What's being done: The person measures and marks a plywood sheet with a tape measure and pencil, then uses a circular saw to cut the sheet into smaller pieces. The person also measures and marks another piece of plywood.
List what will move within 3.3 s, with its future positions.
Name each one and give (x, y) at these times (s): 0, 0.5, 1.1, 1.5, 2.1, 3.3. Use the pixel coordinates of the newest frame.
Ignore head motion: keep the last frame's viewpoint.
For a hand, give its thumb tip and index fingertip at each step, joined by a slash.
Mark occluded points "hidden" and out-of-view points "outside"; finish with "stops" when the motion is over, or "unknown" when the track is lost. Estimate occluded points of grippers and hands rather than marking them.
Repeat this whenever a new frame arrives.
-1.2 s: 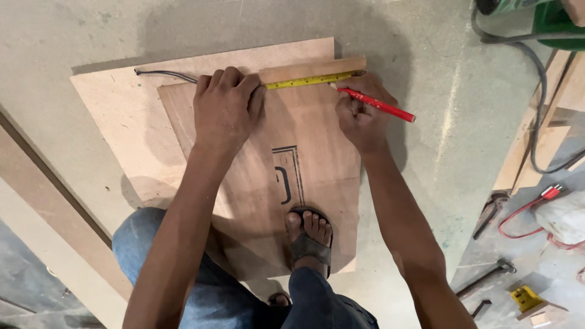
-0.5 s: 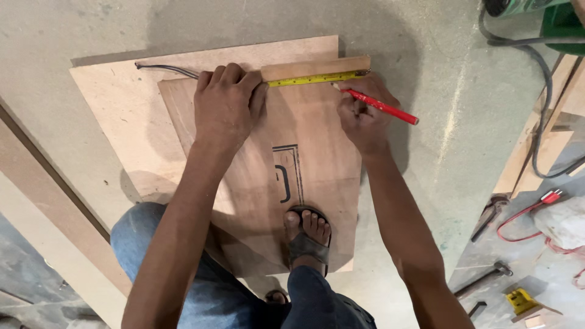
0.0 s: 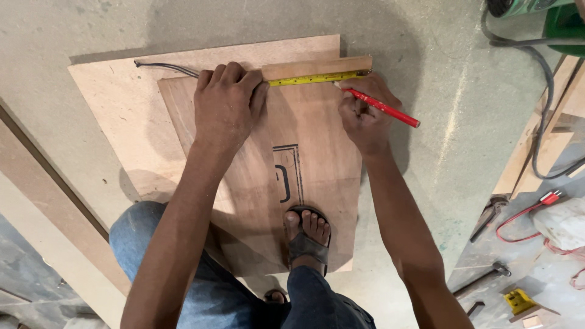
yellow and black tape measure: (276, 82) (275, 82) (274, 78) (245, 126) (390, 303) (391, 257)
red pencil: (379, 106) (380, 105) (381, 101) (429, 171) outside (419, 262)
plywood sheet with black printed markings: (275, 167) (275, 167) (275, 167) (275, 167) (275, 167) (265, 160)
left hand: (264, 83)/(256, 80) (264, 81)/(256, 80) (262, 78)/(256, 77) (273, 119)/(237, 111) (384, 268)/(395, 274) (297, 269)/(283, 246)
right hand: (349, 94)/(345, 86) (350, 93)/(345, 86) (352, 94)/(345, 91) (396, 152)/(393, 148) (377, 325)/(415, 320) (377, 255)/(392, 249)

